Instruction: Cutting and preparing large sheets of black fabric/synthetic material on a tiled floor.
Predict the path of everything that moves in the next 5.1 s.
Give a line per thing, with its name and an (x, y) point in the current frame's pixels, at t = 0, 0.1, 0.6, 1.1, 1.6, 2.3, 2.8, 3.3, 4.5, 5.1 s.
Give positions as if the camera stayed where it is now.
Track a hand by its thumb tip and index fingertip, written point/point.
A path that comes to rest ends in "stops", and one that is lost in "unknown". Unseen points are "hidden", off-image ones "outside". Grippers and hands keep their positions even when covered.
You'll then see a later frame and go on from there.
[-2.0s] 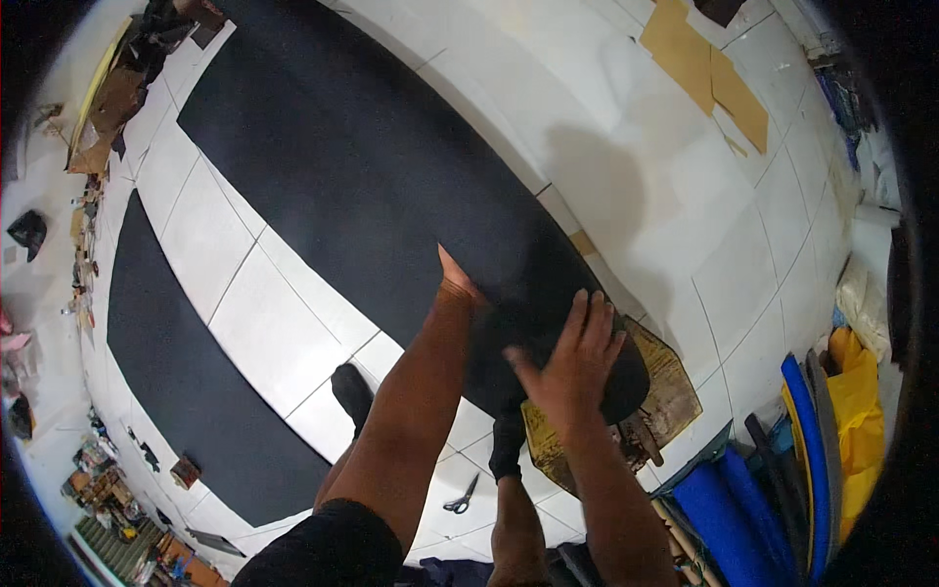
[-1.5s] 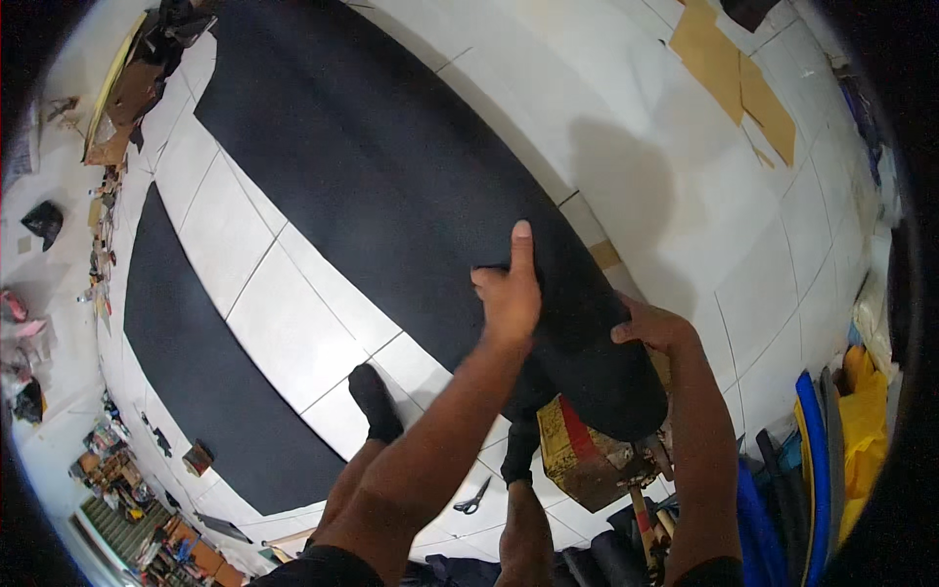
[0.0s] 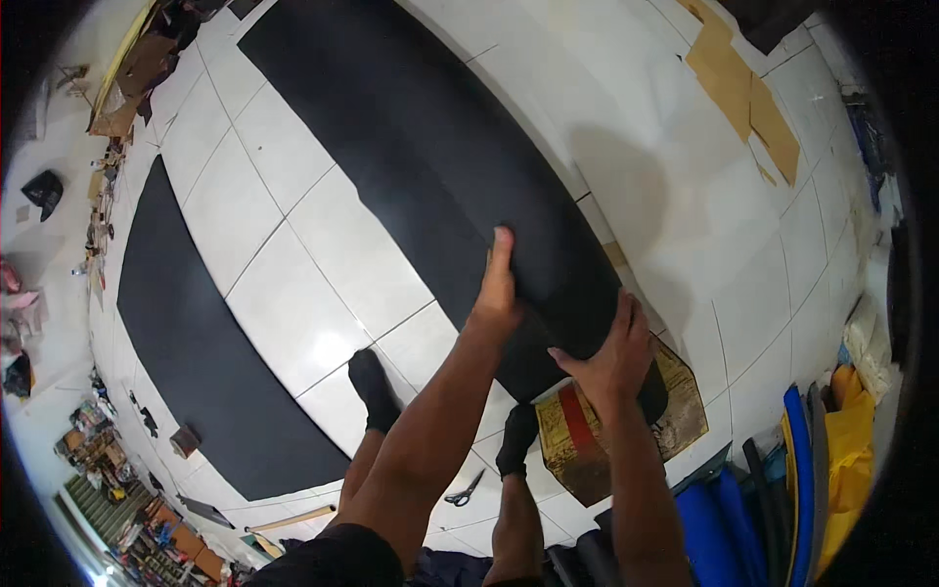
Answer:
long black fabric roll: (477, 154) (459, 148) (438, 123) (451, 124) (462, 120) (365, 38) (485, 24) stops
left hand: (491, 227)/(523, 232) (535, 227)/(510, 247) (554, 229)/(489, 230) (524, 240)/(488, 236) (580, 251)/(501, 259) (361, 408)/(360, 388) (280, 568)/(297, 567) outside/(384, 585) outside outside
right hand: (562, 348)/(629, 289) (590, 349)/(615, 282) (561, 353)/(625, 289) (572, 350)/(607, 282) (619, 336)/(612, 286) (517, 368)/(543, 290) (274, 444)/(304, 384) (136, 239)/(149, 201) (225, 504)/(219, 483) outside

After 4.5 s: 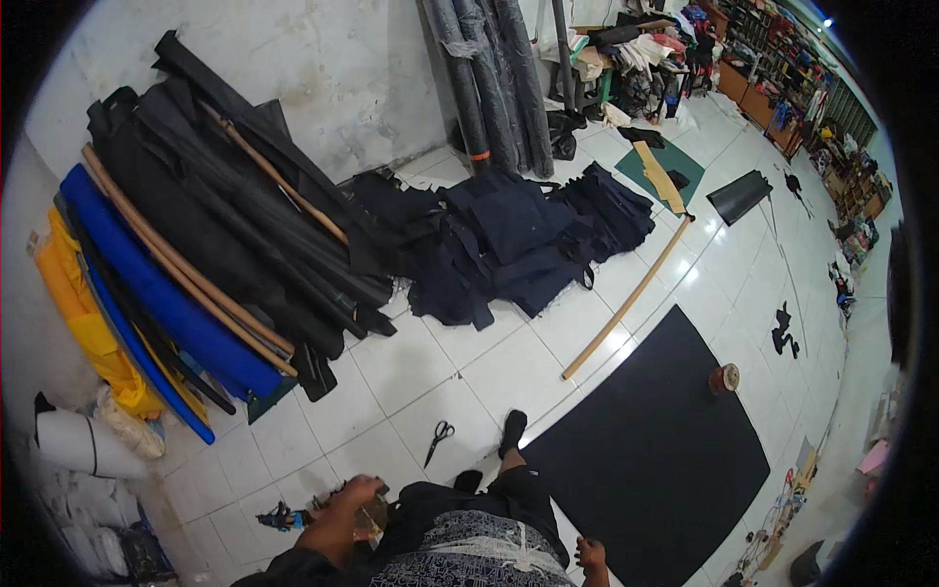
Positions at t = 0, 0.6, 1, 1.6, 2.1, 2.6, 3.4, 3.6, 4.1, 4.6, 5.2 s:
wide black fabric strip: (393, 213) (393, 213) (393, 213) (417, 210) (402, 177) (443, 179) (575, 386) (604, 436) (707, 540) (783, 522) (574, 483)
left hand: (384, 485)/(377, 488) (398, 407)/(390, 406) (373, 393)/(368, 403) (412, 336)/(402, 334) (392, 328)/(384, 328) (416, 205)/(439, 220) (618, 301)/(622, 325) (660, 362)/(661, 390) (737, 463)/(731, 484) (852, 472)/(843, 494) (595, 443)/(566, 439)
right hand: (577, 537)/(579, 543) (603, 335)/(607, 343) (520, 336)/(533, 339) (455, 235)/(466, 231) (420, 204)/(425, 205) (493, 198)/(505, 206) (452, 421)/(478, 452) (482, 424)/(491, 438) (579, 457)/(566, 510) (642, 473)/(637, 482) (565, 533)/(567, 526)

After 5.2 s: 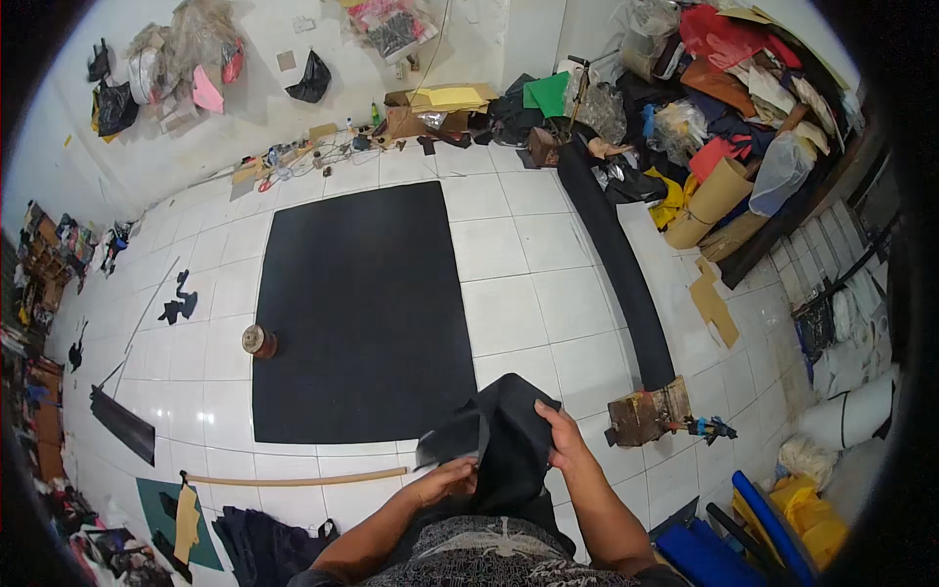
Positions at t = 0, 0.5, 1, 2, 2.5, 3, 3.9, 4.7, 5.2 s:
wide black fabric strip: (506, 440) (532, 376) (530, 302) (519, 183) (521, 132) (543, 301) (527, 359) (535, 370) (525, 341)
left hand: (461, 458)/(481, 471) (469, 393)/(478, 391) (514, 352)/(489, 337) (490, 136)/(477, 99) (491, 58)/(475, 27) (498, 292)/(475, 242) (483, 421)/(476, 413) (539, 424)/(538, 405) (536, 391)/(531, 377)
right hand: (540, 400)/(529, 397) (596, 315)/(585, 317) (550, 316)/(546, 312) (542, 133)/(538, 145) (571, 69)/(558, 75) (597, 259)/(587, 256) (576, 402)/(582, 408) (596, 500)/(599, 507) (549, 396)/(550, 396)

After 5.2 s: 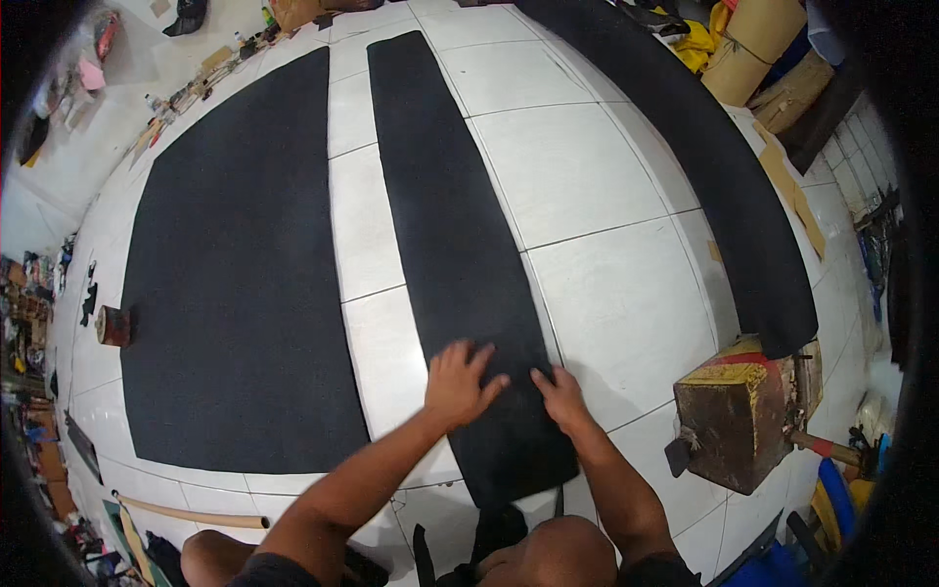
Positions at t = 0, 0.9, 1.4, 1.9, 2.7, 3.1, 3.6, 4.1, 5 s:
wide black fabric strip: (462, 249) (452, 273) (439, 261) (445, 289) (454, 292) (455, 295) (447, 288) (446, 281) (448, 288)
black-handled scissors: hidden (557, 519) (549, 520) (526, 507) (514, 491) (512, 488) (504, 472) (499, 455) (497, 435)
left hand: (498, 372)/(485, 336) (485, 464)/(482, 428) (483, 459)/(484, 449) (479, 465)/(480, 458) (490, 465)/(493, 458) (491, 464)/(495, 459) (483, 469)/(487, 465) (483, 477)/(488, 471) (497, 497)/(498, 467)
right hand: (536, 377)/(541, 372) outside/(488, 578) (498, 547)/(494, 537) outside/(507, 578) (508, 540)/(505, 537) (504, 553)/(512, 534) (497, 500)/(507, 509) (493, 480)/(504, 493) (490, 466)/(503, 479)

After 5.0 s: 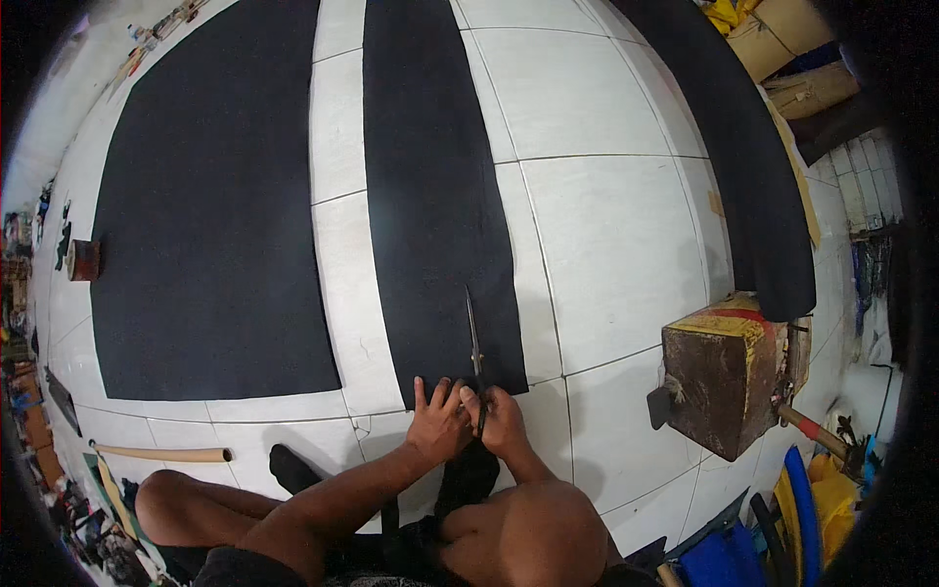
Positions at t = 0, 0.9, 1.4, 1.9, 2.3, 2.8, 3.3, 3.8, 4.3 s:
wide black fabric strip: (434, 198) (423, 166) (420, 146) (416, 101) (412, 99) (404, 99) (402, 58) (401, 42) (399, 29)
black-handled scissors: (477, 360) (437, 122) (443, 67) (430, 37) (425, 32) outside outside outside outside
left hand: (471, 431)/(474, 397) (477, 435)/(486, 402) (477, 377)/(473, 342) (429, 157)/(405, 132) (426, 175)/(401, 150) (428, 186)/(402, 155) (395, 18)/(379, 8) unknown
right hand: (466, 394)/(479, 410) (433, 176)/(454, 206) (428, 111)/(441, 143) (429, 125)/(446, 154) (423, 120)/(437, 147) (414, 34)/(429, 52) (411, 27)/(421, 50) (411, 4)/(421, 25) outside

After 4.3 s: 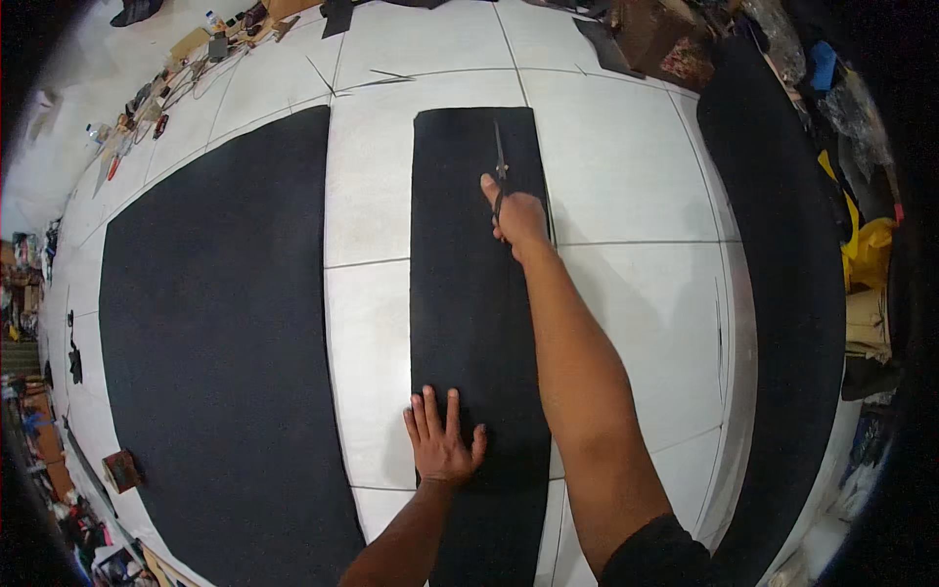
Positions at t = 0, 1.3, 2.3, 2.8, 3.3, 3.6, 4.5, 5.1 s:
wide black fabric strip: (469, 389) (425, 514) outside outside hidden hidden hidden outside
narrow black fabric offcut: hidden (504, 473) outside outside hidden hidden hidden hidden
black-handled scissors: (500, 173) outside outside outside outside hidden hidden hidden
left hand: (479, 426)/(449, 391) (425, 500)/(378, 479) outside unknown
right hand: (484, 182)/(497, 217) (574, 536)/(610, 530) outside outside unknown

